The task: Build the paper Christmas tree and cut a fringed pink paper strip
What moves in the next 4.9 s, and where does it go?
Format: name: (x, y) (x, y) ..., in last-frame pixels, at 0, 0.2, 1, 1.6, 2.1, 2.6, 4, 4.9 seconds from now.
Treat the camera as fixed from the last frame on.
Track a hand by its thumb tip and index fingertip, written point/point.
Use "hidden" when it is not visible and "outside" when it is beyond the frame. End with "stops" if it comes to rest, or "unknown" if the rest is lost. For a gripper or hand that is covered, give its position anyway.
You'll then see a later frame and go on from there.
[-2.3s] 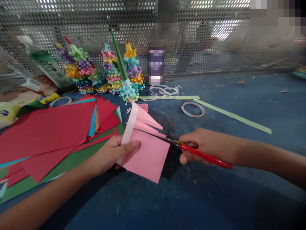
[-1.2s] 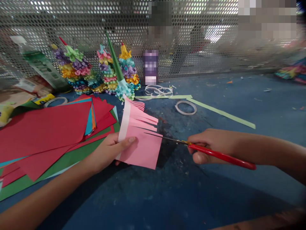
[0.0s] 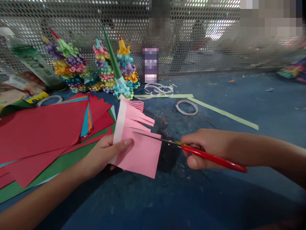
pink fringed paper strip: (137, 135) (136, 135) (136, 136) (136, 131) (128, 125) (122, 113) (153, 127) (150, 128)
red and yellow handled scissors: (185, 148) (182, 145) (174, 145) (189, 156) (200, 120) (188, 121) (217, 110) (209, 118)
left hand: (133, 139)/(124, 155) (132, 139)/(123, 155) (132, 139)/(124, 153) (134, 140)/(126, 150) (116, 133)/(114, 136) (121, 101)/(118, 105) (140, 145)/(129, 136) (132, 148)/(127, 142)
right hand: (188, 168)/(198, 160) (182, 163)/(193, 159) (169, 162)/(186, 156) (192, 180)/(200, 167) (198, 129)/(200, 125) (191, 127)/(187, 117) (236, 103)/(201, 123) (221, 120)/(193, 124)

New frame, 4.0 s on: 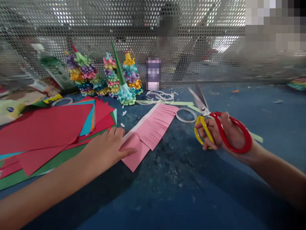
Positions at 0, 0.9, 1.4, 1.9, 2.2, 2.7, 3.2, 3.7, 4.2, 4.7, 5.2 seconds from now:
pink fringed paper strip: (150, 131) (147, 132) (149, 136) (147, 130) (145, 128) (139, 120) (127, 111) (105, 108) (106, 113) (103, 113) (104, 113)
red and yellow handled scissors: (211, 118) (204, 126) (203, 127) (206, 126) (190, 125) (161, 118) (159, 111) (157, 136) (155, 148) stops
left hand: (135, 147)/(127, 138) (128, 149)/(125, 144) (135, 173)/(136, 148) (120, 149)/(138, 144) (115, 141)/(136, 138) (118, 123)/(120, 111) (116, 123)/(112, 140) (99, 110)/(110, 126) (111, 118)/(118, 127) (110, 121)/(116, 130) (110, 122)/(111, 138)
right hand: (227, 112)/(196, 130) (215, 128)/(189, 131) (213, 129)/(190, 132) (204, 137)/(197, 133) (179, 145)/(178, 141) (144, 134)/(153, 126) (147, 118)/(157, 128) (150, 142)/(165, 153) (139, 162)/(156, 161) (142, 156)/(158, 159) (139, 155)/(156, 161)

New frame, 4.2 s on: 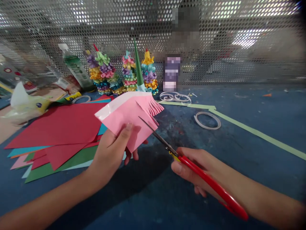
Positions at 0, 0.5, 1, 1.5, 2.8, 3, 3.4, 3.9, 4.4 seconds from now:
pink fringed paper strip: (130, 116) (127, 116) (128, 116) (128, 116) (128, 116) (132, 119) (135, 121) (139, 127) (138, 126)
left hand: (136, 122)/(140, 130) (134, 125)/(138, 134) (134, 126)/(134, 143) (134, 126)/(133, 141) (133, 124)/(133, 143) (137, 129)/(137, 149) (141, 130)/(142, 151) (144, 137)/(144, 158) (143, 136)/(145, 156)
right hand: (166, 173)/(182, 173) (167, 166)/(183, 170) (166, 165)/(181, 172) (165, 167)/(183, 173) (166, 175)/(179, 173) (169, 173)/(181, 177) (172, 153)/(174, 171) (163, 170)/(173, 173) (161, 167)/(172, 173)

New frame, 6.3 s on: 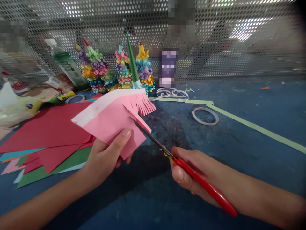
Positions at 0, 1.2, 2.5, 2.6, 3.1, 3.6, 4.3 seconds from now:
pink fringed paper strip: (118, 117) (128, 127) (115, 115) (115, 115) (120, 120) (123, 121) (128, 126)
left hand: (130, 130)/(128, 158) (143, 149)/(135, 172) (131, 133)/(125, 161) (130, 132)/(125, 160) (137, 139)/(129, 172) (119, 123)/(116, 137) (127, 132)/(127, 144)
right hand: (164, 173)/(180, 178) (163, 149)/(171, 175) (168, 153)/(178, 172) (168, 159)/(174, 172) (162, 179)/(181, 176) (164, 168)/(176, 173) (163, 162)/(172, 173)

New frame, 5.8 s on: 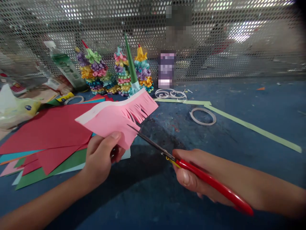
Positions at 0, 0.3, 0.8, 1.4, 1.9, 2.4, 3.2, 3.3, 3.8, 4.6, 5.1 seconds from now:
pink fringed paper strip: (120, 116) (120, 118) (120, 118) (120, 118) (120, 116) (123, 121) (127, 124) (128, 125) (128, 127) (121, 115) (122, 117)
red and yellow handled scissors: (180, 163) (179, 164) (178, 162) (177, 162) (176, 162) (174, 164) (173, 165) (172, 165) (171, 166) (177, 159) (176, 163)
left hand: (120, 133)/(117, 158) (124, 135)/(118, 160) (123, 134)/(117, 160) (124, 134)/(118, 162) (122, 133)/(116, 159) (127, 140)/(121, 165) (123, 134)/(120, 146) (125, 137)/(121, 146) (126, 138)/(121, 158) (125, 131)/(121, 151) (126, 135)/(123, 163)
right hand: (175, 191)/(191, 184) (172, 190)/(189, 183) (171, 191)/(184, 178) (168, 185)/(185, 179) (169, 171)/(181, 177) (167, 155)/(176, 179) (164, 187)/(182, 181) (162, 190)/(180, 180) (161, 164)/(172, 179) (170, 183)/(181, 178) (167, 180)/(175, 177)

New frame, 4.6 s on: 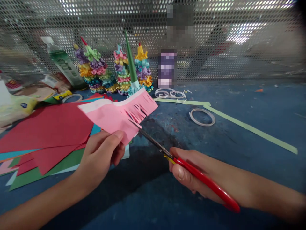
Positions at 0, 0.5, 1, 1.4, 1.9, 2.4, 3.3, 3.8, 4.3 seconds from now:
pink fringed paper strip: (120, 115) (122, 117) (120, 117) (120, 117) (121, 118) (124, 119) (127, 122) stops
red and yellow handled scissors: (177, 160) (176, 164) (175, 165) (175, 162) (176, 166) (177, 167) (176, 168) (172, 166) (171, 165)
left hand: (124, 131)/(121, 151) (126, 135)/(122, 163) (125, 135)/(119, 165) (119, 130)/(120, 153) (123, 129)/(120, 154) (127, 131)/(122, 154) (132, 134)/(124, 161) (135, 137)/(126, 162) (135, 135)/(126, 161)
right hand: (170, 184)/(181, 179) (167, 182)/(175, 179) (163, 178)/(177, 178) (161, 180)/(178, 175) (170, 185)/(178, 181) (171, 188)/(176, 183) (167, 188)/(179, 184) (159, 187)/(178, 182) (160, 184)/(177, 179)

